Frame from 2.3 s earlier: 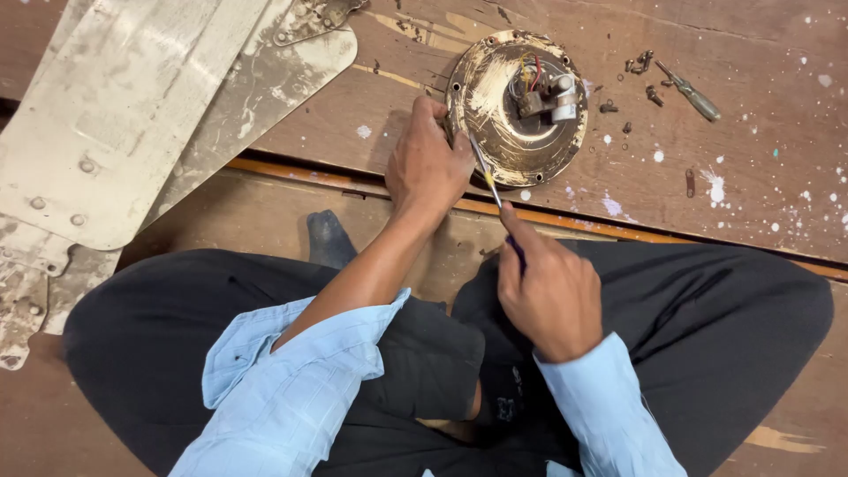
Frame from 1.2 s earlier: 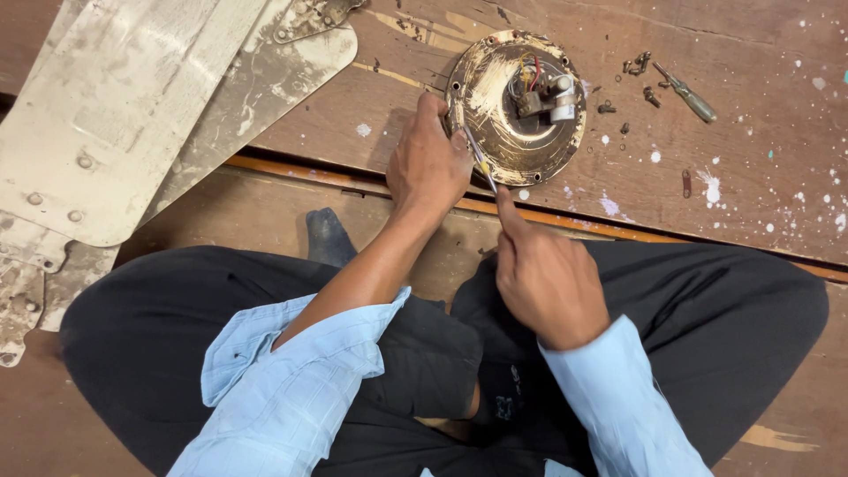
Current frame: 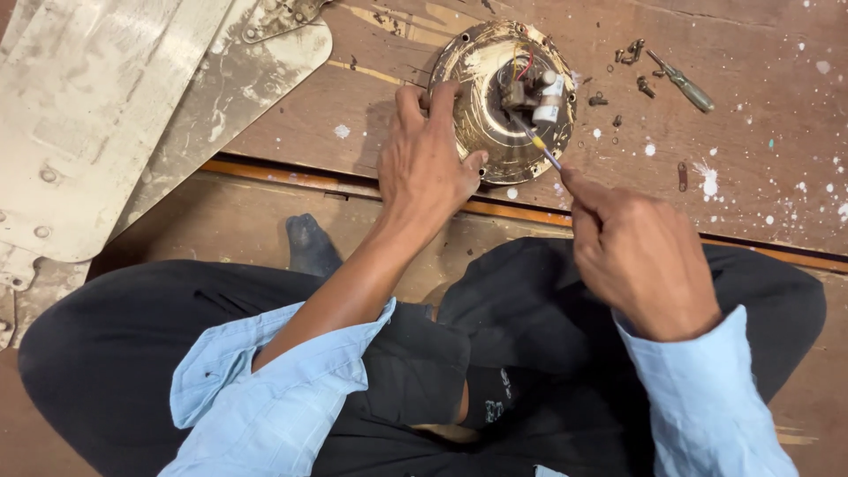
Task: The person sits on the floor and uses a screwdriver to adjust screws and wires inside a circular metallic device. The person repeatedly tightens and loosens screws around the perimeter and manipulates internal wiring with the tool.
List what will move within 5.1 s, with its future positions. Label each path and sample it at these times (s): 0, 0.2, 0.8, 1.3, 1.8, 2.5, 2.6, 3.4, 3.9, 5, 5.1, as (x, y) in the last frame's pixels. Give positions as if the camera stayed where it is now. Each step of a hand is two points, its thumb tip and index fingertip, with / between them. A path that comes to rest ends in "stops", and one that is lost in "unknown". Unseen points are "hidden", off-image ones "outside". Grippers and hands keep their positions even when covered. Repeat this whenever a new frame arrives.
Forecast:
purple-handled screwdriver: (560, 170) (563, 183) (548, 159) (538, 159) (532, 148) (529, 182) (521, 169) (553, 197) (558, 197) (566, 193) (568, 174)
left hand: (481, 159)/(451, 86) (479, 155)/(453, 83) (478, 156)/(456, 87) (478, 156)/(455, 84) (477, 156)/(464, 87) (475, 154)/(464, 84) (476, 154)/(465, 82) (482, 143)/(508, 117) (455, 140)/(482, 70) (472, 126)/(505, 96) (468, 125)/(503, 94)
right hand: (585, 205)/(567, 176) (589, 216)/(573, 187) (566, 193)/(555, 169) (556, 199)/(543, 163) (549, 182)/(535, 149) (539, 226)/(534, 180) (532, 218)/(526, 177) (564, 246)/(559, 195) (570, 240)/(563, 198) (580, 237)/(573, 193) (582, 216)/(573, 175)

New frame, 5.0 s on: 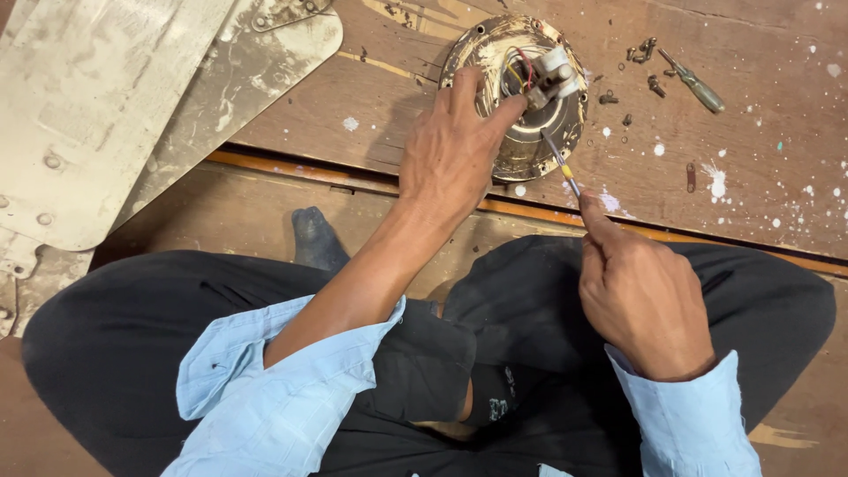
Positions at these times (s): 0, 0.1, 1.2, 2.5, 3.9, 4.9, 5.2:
purple-handled screwdriver: (578, 195) (581, 176) (573, 176) (568, 172) (602, 179) (587, 177) (586, 158)
right hand: (592, 240)/(584, 195) (595, 218)/(585, 177) (591, 223)/(582, 183) (584, 224)/(578, 178) (613, 231)/(616, 197) (606, 217)/(600, 177) (610, 214)/(601, 167)

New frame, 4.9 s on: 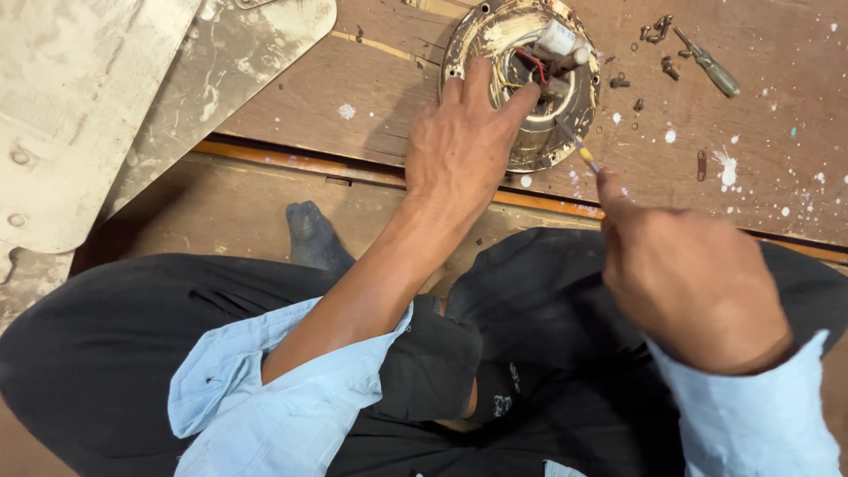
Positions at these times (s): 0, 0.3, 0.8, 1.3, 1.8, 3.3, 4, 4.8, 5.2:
purple-handled screwdriver: (596, 172) (596, 153) (592, 155) (594, 159) (591, 159) (593, 165) (602, 142) (602, 140) (616, 124)
right hand: (617, 215)/(610, 172) (621, 212)/(611, 161) (614, 201)/(599, 150) (625, 219)/(610, 160) (614, 225)/(605, 160) (623, 242)/(613, 172) (620, 211)/(614, 140) (630, 199)/(619, 142) (631, 172)/(625, 130)

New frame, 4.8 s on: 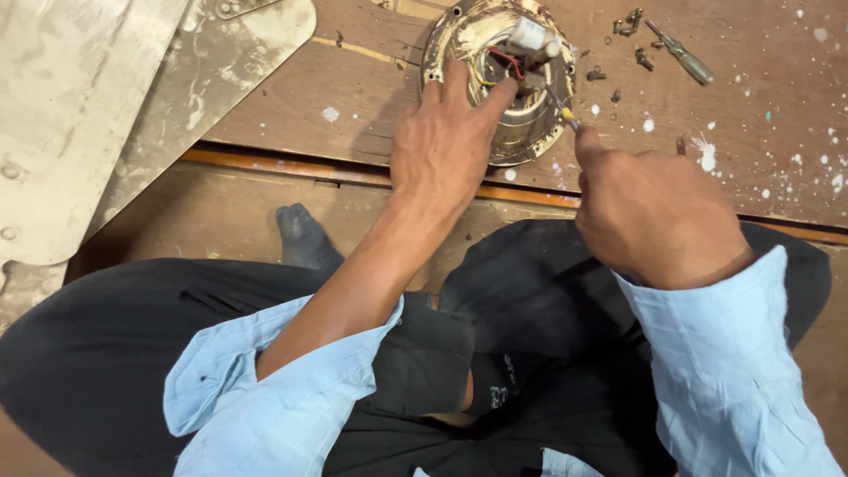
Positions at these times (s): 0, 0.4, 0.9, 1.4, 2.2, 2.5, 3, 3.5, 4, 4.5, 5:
purple-handled screwdriver: (578, 130) (590, 114) (581, 141) (578, 136) (575, 126) (568, 146) (622, 104) (637, 69) (639, 76) (650, 69) (634, 68)
left hand: (472, 119)/(505, 80) (470, 117)/(505, 80) (469, 120)/(505, 79) (472, 121)/(506, 81) (469, 119)/(502, 78) (470, 118)/(501, 78) (467, 122)/(505, 81) (472, 138)/(503, 90) (481, 133)/(484, 100) (478, 147)/(472, 82) (477, 147)/(469, 88)
right hand: (608, 186)/(595, 131) (606, 159)/(600, 120) (605, 184)/(592, 146) (602, 185)/(589, 139) (593, 168)/(584, 129) (599, 200)/(588, 154) (653, 104)/(658, 61) (670, 81)/(676, 65) (675, 68)/(682, 54) (672, 58)/(680, 47) (667, 55)/(675, 38)

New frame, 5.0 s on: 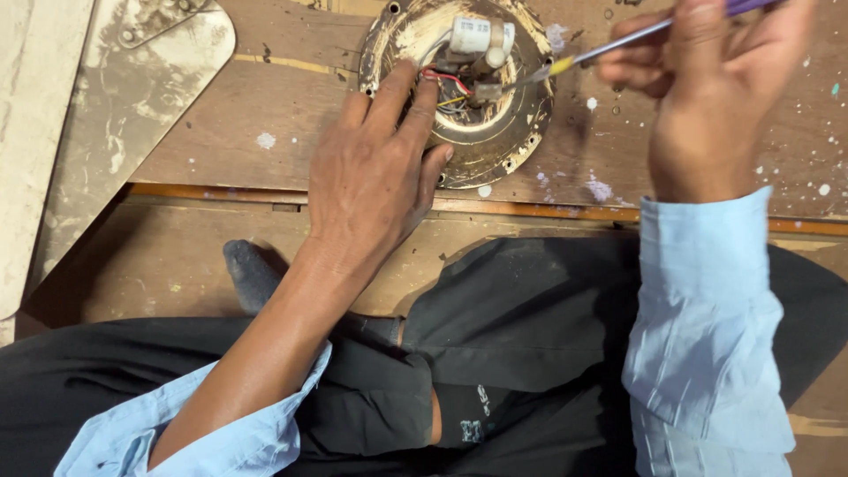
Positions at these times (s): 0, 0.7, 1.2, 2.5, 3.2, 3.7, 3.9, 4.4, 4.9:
purple-handled screwdriver: (659, 27) (673, 20) (661, 25) (671, 28) (641, 35) (668, 27) (643, 32) (657, 30) (649, 24)
right hand: (708, 3)/outside outside/(699, 37) (704, 15)/(680, 23) (703, 2)/(667, 14) (703, 18)/(667, 40) (687, 2)/(661, 10) (698, 22)/(680, 5) (687, 18)/(655, 18) (693, 19)/outside

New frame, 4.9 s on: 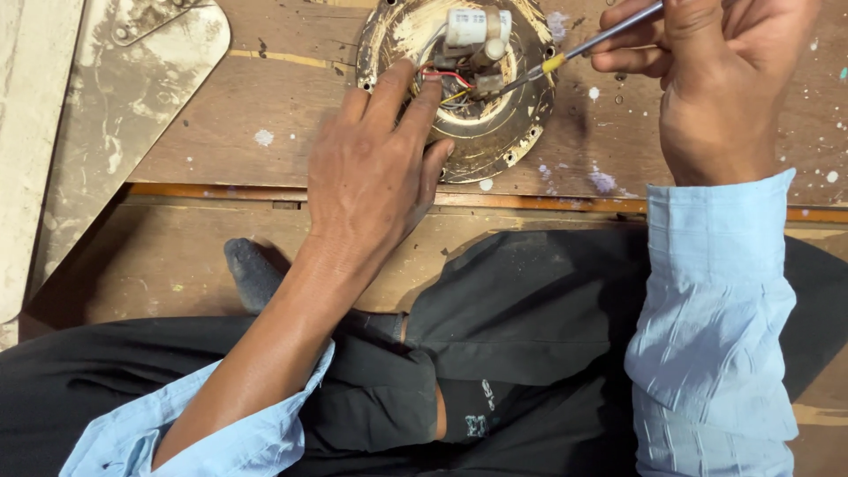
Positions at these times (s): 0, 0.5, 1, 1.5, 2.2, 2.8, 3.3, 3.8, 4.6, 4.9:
purple-handled screwdriver: (648, 12) (657, 6) (654, 11) (646, 17) (670, 2) (671, 0) (663, 0) (659, 5) (645, 1) (642, 2)
left hand: (444, 149)/(430, 82) (449, 146)/(437, 98) (450, 150)/(437, 86) (450, 150)/(437, 81) (463, 149)/(460, 129) (458, 143)/(449, 117) (461, 154)/(428, 42) (459, 155)/(440, 61) (455, 153)/(445, 51) (456, 153)/(446, 52)
right hand: (694, 5)/outside outside outside (683, 12)/outside outside/(707, 2) outside/(698, 3) outside/(699, 8) outside outside outside

